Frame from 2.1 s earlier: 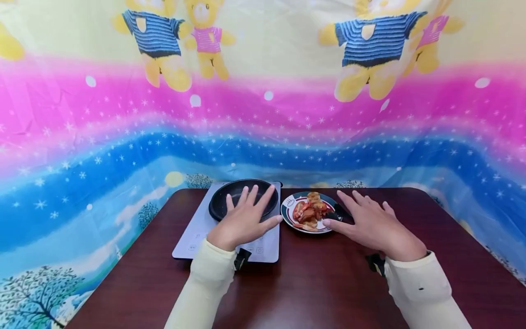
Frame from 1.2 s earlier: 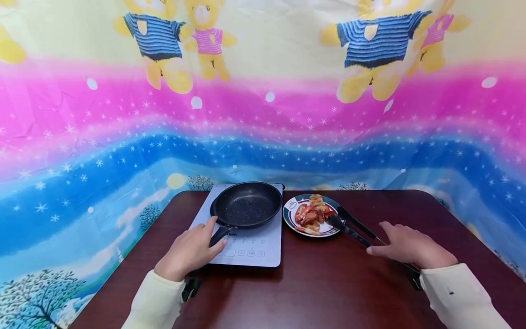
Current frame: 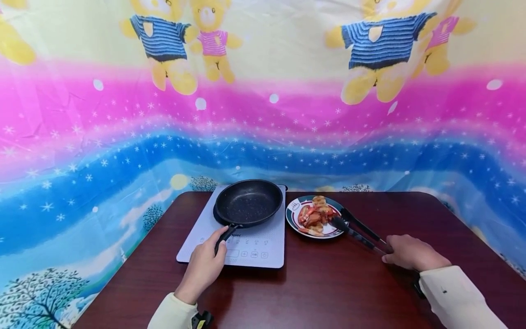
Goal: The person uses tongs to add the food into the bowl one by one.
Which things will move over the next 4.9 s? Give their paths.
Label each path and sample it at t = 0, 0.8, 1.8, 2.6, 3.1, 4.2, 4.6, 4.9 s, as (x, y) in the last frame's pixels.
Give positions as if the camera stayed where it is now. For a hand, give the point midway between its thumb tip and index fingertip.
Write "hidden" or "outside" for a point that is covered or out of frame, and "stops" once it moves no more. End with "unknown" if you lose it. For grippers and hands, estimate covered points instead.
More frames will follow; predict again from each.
black kitchen tongs: (362, 233) (361, 232) (359, 233) (338, 253) (330, 252) (334, 250) (335, 247) (334, 244)
right hand: (388, 258) (390, 256) (392, 238) (371, 251) (362, 252) (364, 245) (366, 241) (367, 240)

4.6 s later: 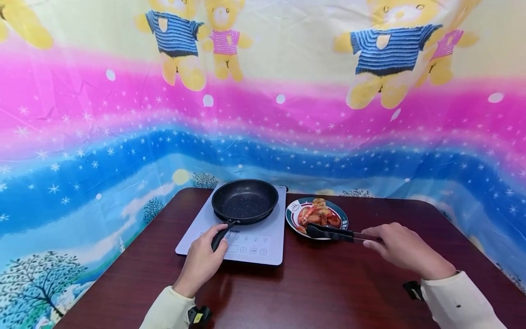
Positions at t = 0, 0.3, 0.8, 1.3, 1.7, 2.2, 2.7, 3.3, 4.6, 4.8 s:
black kitchen tongs: (341, 235) (341, 232) (342, 227) (323, 211) (297, 205) (285, 205) (285, 205) (299, 204) (340, 210) (337, 213)
orange shrimp: (305, 228) (305, 225) (305, 220) (284, 200) (262, 198) (256, 202) (259, 209) stops
right hand: (365, 242) (365, 241) (365, 239) (347, 221) (320, 213) (307, 212) (306, 214) (322, 217) (361, 220) (356, 222)

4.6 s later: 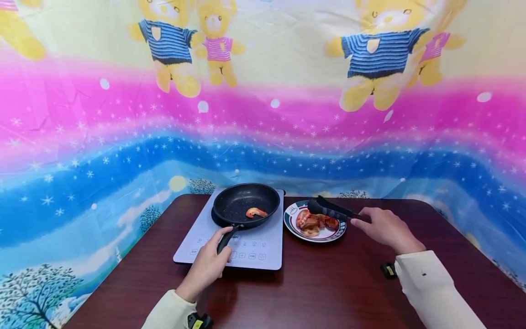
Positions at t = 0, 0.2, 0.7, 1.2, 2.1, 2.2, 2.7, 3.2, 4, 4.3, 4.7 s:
black kitchen tongs: (336, 212) (333, 215) (327, 219) (322, 226) (319, 225) (319, 225) (318, 225) (315, 226) (313, 228) (313, 225) (326, 225)
right hand: (357, 222) (353, 224) (347, 227) (344, 233) (339, 232) (339, 232) (337, 232) (333, 235) (325, 236) (328, 234) (342, 232)

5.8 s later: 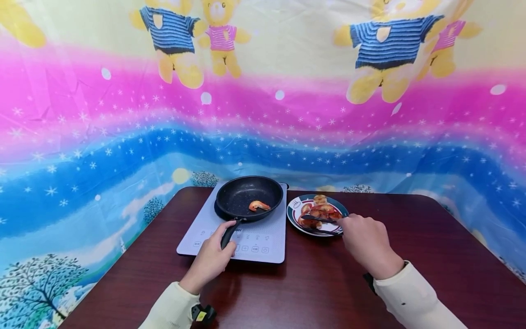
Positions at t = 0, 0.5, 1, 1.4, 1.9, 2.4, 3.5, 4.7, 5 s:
black kitchen tongs: (327, 226) (326, 224) (325, 219) (325, 209) (296, 194) (262, 205) (263, 209) (332, 204) (339, 210)
red-orange shrimp: (307, 214) (307, 214) (304, 213) (295, 200) (266, 187) (235, 206) (234, 211) (238, 211) (238, 211)
right hand: (345, 231) (345, 230) (344, 228) (344, 217) (313, 205) (279, 209) (283, 212) (354, 217) (368, 223)

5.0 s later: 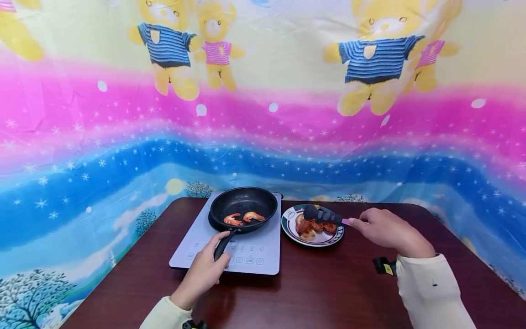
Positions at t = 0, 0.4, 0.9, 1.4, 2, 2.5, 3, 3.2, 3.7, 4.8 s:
black kitchen tongs: (332, 218) (329, 224) (322, 226) (319, 227) (318, 230) (318, 228) (314, 230) (314, 230) (315, 228) (289, 202)
brown chicken piece: (305, 227) (305, 227) (305, 227) (305, 227) (305, 227) (305, 227) (305, 227) (305, 227) (300, 221) (268, 193)
right hand: (360, 231) (353, 236) (343, 238) (334, 243) (334, 245) (336, 244) (330, 243) (331, 243) (331, 243) (307, 222)

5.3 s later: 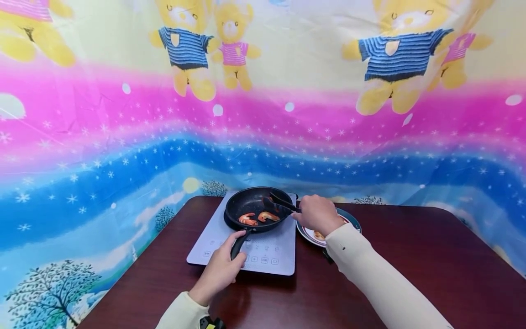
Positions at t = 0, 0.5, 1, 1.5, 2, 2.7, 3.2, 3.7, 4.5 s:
black kitchen tongs: (286, 205) (286, 208) (289, 210) (305, 203) (346, 210) (369, 227) (370, 232) (367, 233) (366, 233)
brown chicken piece: (270, 200) (273, 205) (276, 209) stops
right hand: (301, 220) (300, 221) (303, 223) (323, 225) (367, 223) (396, 244) (396, 249) (390, 250) (387, 244)

